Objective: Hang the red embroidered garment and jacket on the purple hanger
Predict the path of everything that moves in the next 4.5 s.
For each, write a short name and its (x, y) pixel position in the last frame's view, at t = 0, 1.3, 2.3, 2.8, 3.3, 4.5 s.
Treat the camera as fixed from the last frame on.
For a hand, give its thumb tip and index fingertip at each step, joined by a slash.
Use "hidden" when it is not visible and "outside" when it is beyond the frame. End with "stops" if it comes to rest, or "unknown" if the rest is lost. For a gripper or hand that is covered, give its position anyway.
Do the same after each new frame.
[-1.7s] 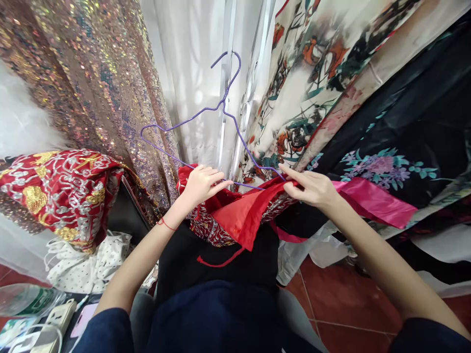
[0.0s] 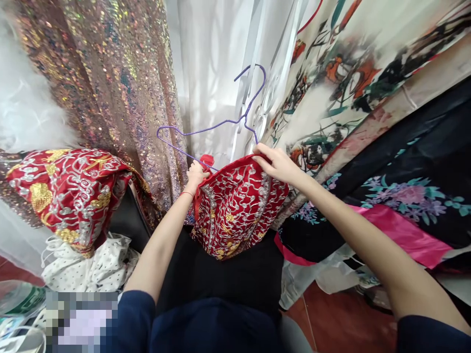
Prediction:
purple wire hanger: hidden (239, 142) (246, 139) (246, 136) (249, 136) (249, 140)
right hand: (254, 158)/(259, 161) (268, 155)/(265, 157) (275, 187)/(265, 180) (230, 157)/(225, 159) (230, 162)/(224, 156) (208, 196)/(205, 203)

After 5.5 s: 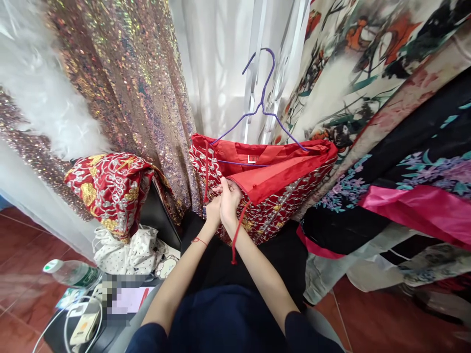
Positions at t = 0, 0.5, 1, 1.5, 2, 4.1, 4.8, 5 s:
purple wire hanger: (259, 126) (259, 126) (257, 122) (252, 119) (268, 106) (272, 106) (271, 111) (271, 111)
red embroidered skirt: (259, 192) (260, 191) (252, 190) (256, 185) (256, 172) stops
left hand: (230, 203)/(225, 196) (222, 197)/(221, 200) (206, 130)/(200, 141) (194, 129)/(194, 139) (211, 122)/(206, 133) (229, 134)/(229, 139) (232, 138)/(233, 140) (228, 138)/(233, 139)
right hand: (224, 177)/(221, 186) (221, 169)/(220, 179) (298, 171)/(295, 159) (302, 157)/(305, 163) (309, 128)/(308, 133) (231, 139)/(227, 136) (222, 166)/(222, 171) (220, 165)/(219, 172)

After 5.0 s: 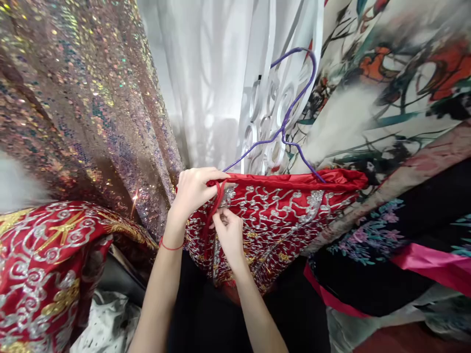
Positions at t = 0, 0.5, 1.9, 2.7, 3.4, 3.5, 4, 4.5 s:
red embroidered skirt: (266, 224) (273, 219) (272, 217) (272, 213) (276, 212) stops
left hand: (223, 178)/(230, 178) (233, 173)/(232, 173) (227, 226)/(232, 223) (223, 221)/(224, 220) (223, 235)/(228, 234) (222, 236)/(231, 236) (209, 234)/(210, 233) (216, 228)/(219, 236)
right hand: (213, 211)/(212, 219) (217, 208)/(212, 219) (222, 187)/(218, 200) (222, 236)/(215, 235) (219, 241)/(214, 238) (219, 243)/(215, 244) (230, 242)/(231, 236) (227, 239)/(219, 236)

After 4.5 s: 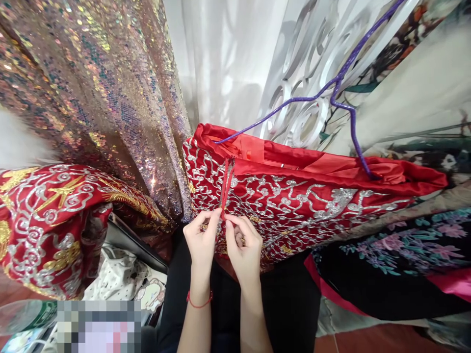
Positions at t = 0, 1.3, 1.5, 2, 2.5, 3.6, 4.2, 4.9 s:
red embroidered skirt: (293, 201) (292, 201) (292, 201) (291, 204) (291, 203) (288, 202) (289, 206) (278, 211)
left hand: (220, 211)/(222, 218) (210, 202)/(208, 190) (227, 213)/(222, 199) (216, 210)/(216, 201) (190, 210)/(201, 211) (219, 200)/(224, 209) (230, 175)/(230, 172) (202, 173)/(216, 177)
right hand: (230, 223)/(222, 219) (229, 211)/(223, 214) (229, 210)/(223, 213) (230, 211)/(221, 213) (230, 210)/(225, 199) (241, 204)/(235, 202) (229, 180)/(230, 181) (265, 164)/(261, 173)

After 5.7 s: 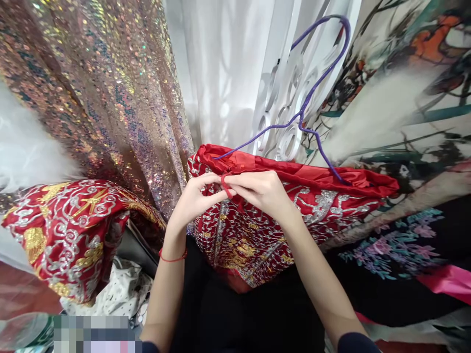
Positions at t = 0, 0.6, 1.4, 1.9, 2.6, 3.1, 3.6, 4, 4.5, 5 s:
left hand: (235, 192)/(233, 191) (231, 186)/(230, 185) (217, 160)/(214, 163) (208, 161)/(205, 160) (221, 167)/(215, 177) (205, 165)/(194, 181) (206, 168)/(197, 172) (238, 180)/(234, 186) (220, 178)/(225, 171) (207, 176)/(207, 170)
right hand: (227, 185)/(219, 185) (237, 176)/(232, 177) (255, 165)/(253, 164) (281, 173)/(271, 160) (232, 168)/(229, 170) (234, 171)/(227, 173) (241, 182)/(233, 178) (251, 192)/(249, 185) (226, 182)/(220, 167) (257, 201)/(253, 205)

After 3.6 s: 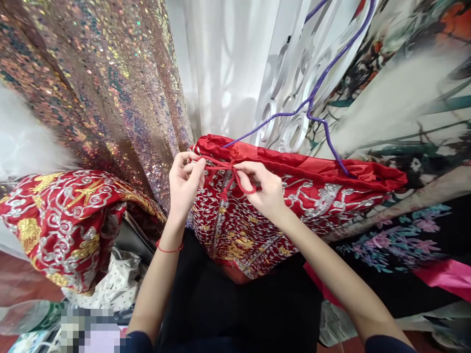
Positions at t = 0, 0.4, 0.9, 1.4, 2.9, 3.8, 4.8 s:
purple wire hanger: (305, 122) (305, 122) (305, 122) (305, 122) (303, 123) (278, 139) (275, 139)
red embroidered skirt: (272, 208) (273, 212) (272, 210) (271, 211) (268, 213) (261, 212) (249, 214)
left hand: (206, 159)/(196, 164) (240, 173)/(235, 179) (221, 170)/(225, 163) (207, 168)/(207, 162) (216, 147)/(212, 134) (192, 138)/(194, 142) (198, 152)/(198, 154)
right hand: (242, 175)/(234, 170) (253, 185)/(251, 177) (227, 174)/(220, 158) (259, 194)/(255, 199) (318, 184)/(328, 170) (365, 175)/(358, 178) (319, 175)/(323, 181)

